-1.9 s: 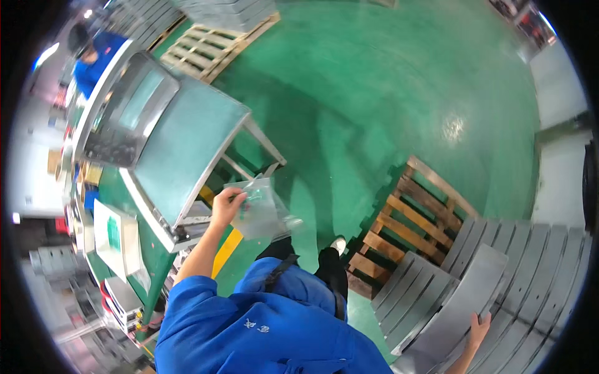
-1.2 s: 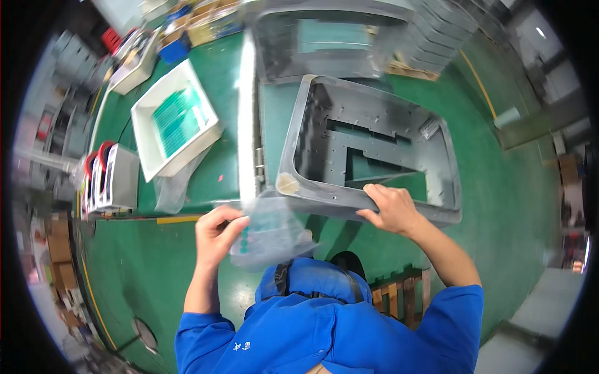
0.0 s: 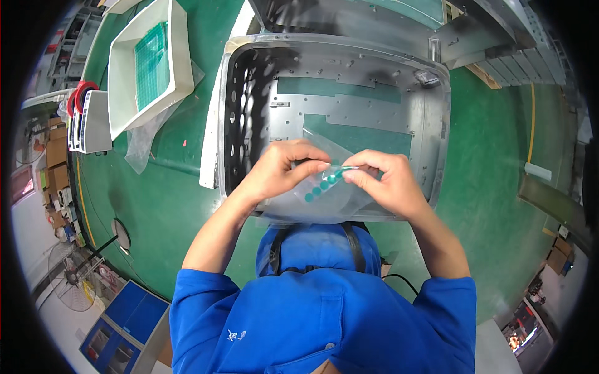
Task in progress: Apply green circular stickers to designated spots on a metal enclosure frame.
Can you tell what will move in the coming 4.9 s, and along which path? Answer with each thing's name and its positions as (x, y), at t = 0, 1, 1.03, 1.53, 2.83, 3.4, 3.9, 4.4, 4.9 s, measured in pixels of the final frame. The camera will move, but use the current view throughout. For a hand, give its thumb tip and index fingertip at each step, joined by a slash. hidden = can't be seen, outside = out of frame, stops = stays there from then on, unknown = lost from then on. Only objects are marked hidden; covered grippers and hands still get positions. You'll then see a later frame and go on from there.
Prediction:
clear plastic bag with sticker strip: (320, 187) (286, 195) (286, 193) (297, 201) (319, 176) (322, 174) stops
left hand: (320, 177)/(326, 160) (301, 183)/(304, 150) (302, 187)/(306, 155) (298, 187)/(298, 178) (321, 145)/(320, 143) (315, 139)/(312, 141) stops
right hand: (351, 175)/(351, 170) (329, 176)/(312, 160) (327, 176)/(310, 160) (328, 188)/(326, 182) (337, 142)/(338, 138) (376, 84)/(377, 83) (375, 82)/(376, 81) (375, 83)/(376, 82) (379, 88)/(374, 80)

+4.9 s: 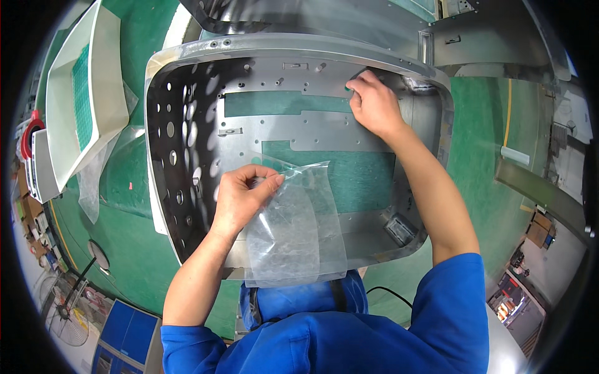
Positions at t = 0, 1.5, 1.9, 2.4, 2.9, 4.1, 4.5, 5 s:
clear plastic bag with sticker strip: (295, 223) (292, 244) (284, 237) (285, 237) (285, 237) (286, 243) stops
left hand: (280, 179)/(275, 179) (281, 227)/(279, 220) (269, 215)/(265, 210) (274, 216)/(271, 213) (275, 215)/(271, 212) (281, 225)/(277, 219) (278, 227)/(271, 226) (280, 227)/(274, 225)
right hand: (356, 96)/(350, 86) (306, 218)/(303, 212) (317, 122)/(316, 120) (316, 117)/(314, 117) (314, 118)/(314, 116) (300, 219)/(299, 214) (326, 137)/(326, 136) (326, 136)/(324, 137)

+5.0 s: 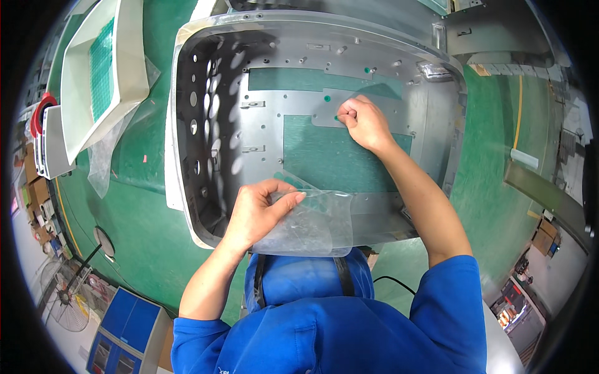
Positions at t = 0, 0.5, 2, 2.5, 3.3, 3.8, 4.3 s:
clear plastic bag with sticker strip: (306, 220) (307, 219) (275, 307) (281, 293) (281, 284) (280, 279) (278, 293)
left hand: (300, 198)/(293, 198) (301, 197)/(294, 197) (262, 292)/(260, 288) (269, 288)/(267, 286) unknown
right hand: (345, 117)/(343, 117) (343, 118)/(343, 117) (278, 292)/(275, 286) (276, 150)/(275, 148) (281, 149)/(279, 149) (278, 148)/(279, 140) (288, 278)/(282, 272)

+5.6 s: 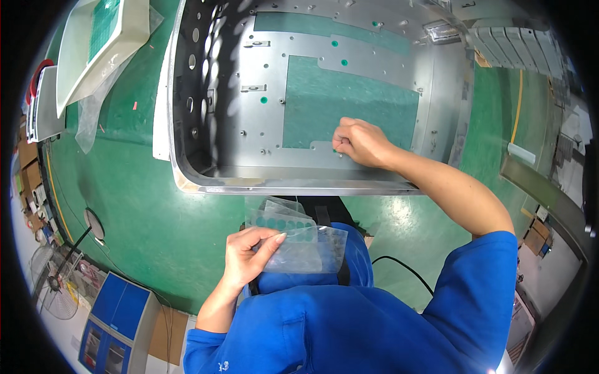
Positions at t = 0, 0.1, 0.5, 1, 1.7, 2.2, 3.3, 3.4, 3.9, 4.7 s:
clear plastic bag with sticker strip: (299, 241) (301, 241) (302, 241) (302, 241) (303, 240) (230, 225) (84, 205) (102, 199) (327, 27) (301, 45)
left hand: (280, 237)/(279, 237) (281, 237)/(280, 237) (281, 237)/(280, 237) (281, 238)/(280, 236) (284, 237)/(283, 235) (171, 220)/(182, 220) (83, 190)/(90, 185) (97, 178)/(106, 175) outside outside/(270, 11)
right hand: (341, 147)/(342, 145) (341, 147)/(342, 145) (341, 146)/(340, 145) (341, 146)/(341, 145) (339, 149)/(337, 137) (336, 146)/(345, 131) (78, 199)/(75, 184) (93, 187)/(91, 173) (418, 108)/(417, 110) (404, 129)/(406, 131)

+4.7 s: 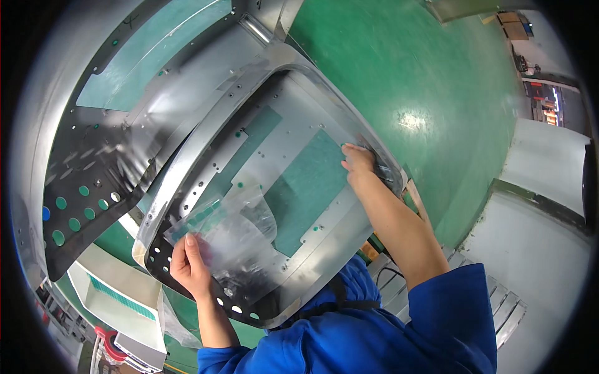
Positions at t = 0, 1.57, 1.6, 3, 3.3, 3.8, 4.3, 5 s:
clear plastic bag with sticker strip: (232, 232) (229, 233) (228, 233) (143, 368) (144, 339) (155, 337) outside outside
empty clear plastic bag: (178, 323) (178, 323) (178, 323) (193, 295) (193, 284) (157, 291) (164, 279) (164, 279)
large green dot sticker sheet: (124, 297) (124, 297) (124, 297) (124, 297) (124, 297) (124, 297) (135, 269) (87, 336)
left hand: (188, 238)/(196, 236) (187, 235)/(196, 232) (186, 234)/(195, 232) (155, 365)/(146, 370) (160, 341)/(159, 342) (175, 341)/(168, 340) outside outside
right hand: (341, 147)/(344, 144) (333, 159)/(346, 142) (333, 159)/(346, 142) (192, 320)/(195, 317) (190, 308)/(190, 306) (180, 270)/(174, 266) (109, 253)/(109, 242) (66, 321)/(60, 311)

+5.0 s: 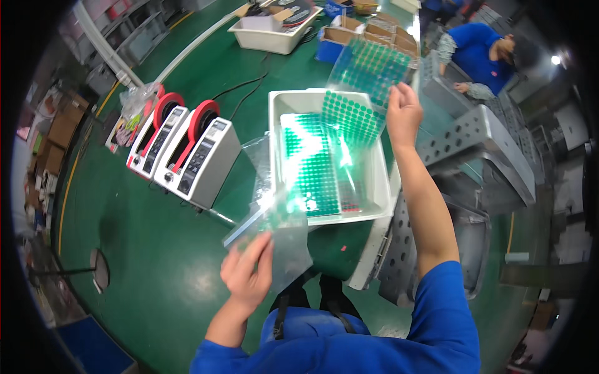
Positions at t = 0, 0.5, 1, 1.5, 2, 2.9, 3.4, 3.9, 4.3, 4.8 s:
clear plastic bag with sticker strip: (274, 238) (419, 229) (276, 282) (286, 203) (292, 202) (292, 213) (395, 138) (440, 327) (453, 311) (431, 316)
large green dot sticker sheet: (360, 103) (497, 291) (342, 169) (307, 163) (307, 164) (353, 115) (490, 112) (452, 348) (445, 354) (435, 331)
left hand: (264, 242)/(263, 232) (418, 262)/(418, 229) (230, 280)/(216, 266) (291, 211)/(293, 199) (298, 207)/(301, 197) (316, 171)/(320, 168) (397, 173)/(402, 132) (453, 321)/(448, 321) (449, 315)/(455, 303) (438, 316)/(433, 314)
right hand: (393, 90)/(396, 88) (506, 257)/(507, 249) (375, 126)/(376, 123) (326, 132)/(327, 131) (329, 137)/(332, 137) (387, 104)/(383, 104) (470, 152)/(477, 152) (442, 341)/(463, 319) (441, 353)/(448, 351) (449, 326)/(450, 320)

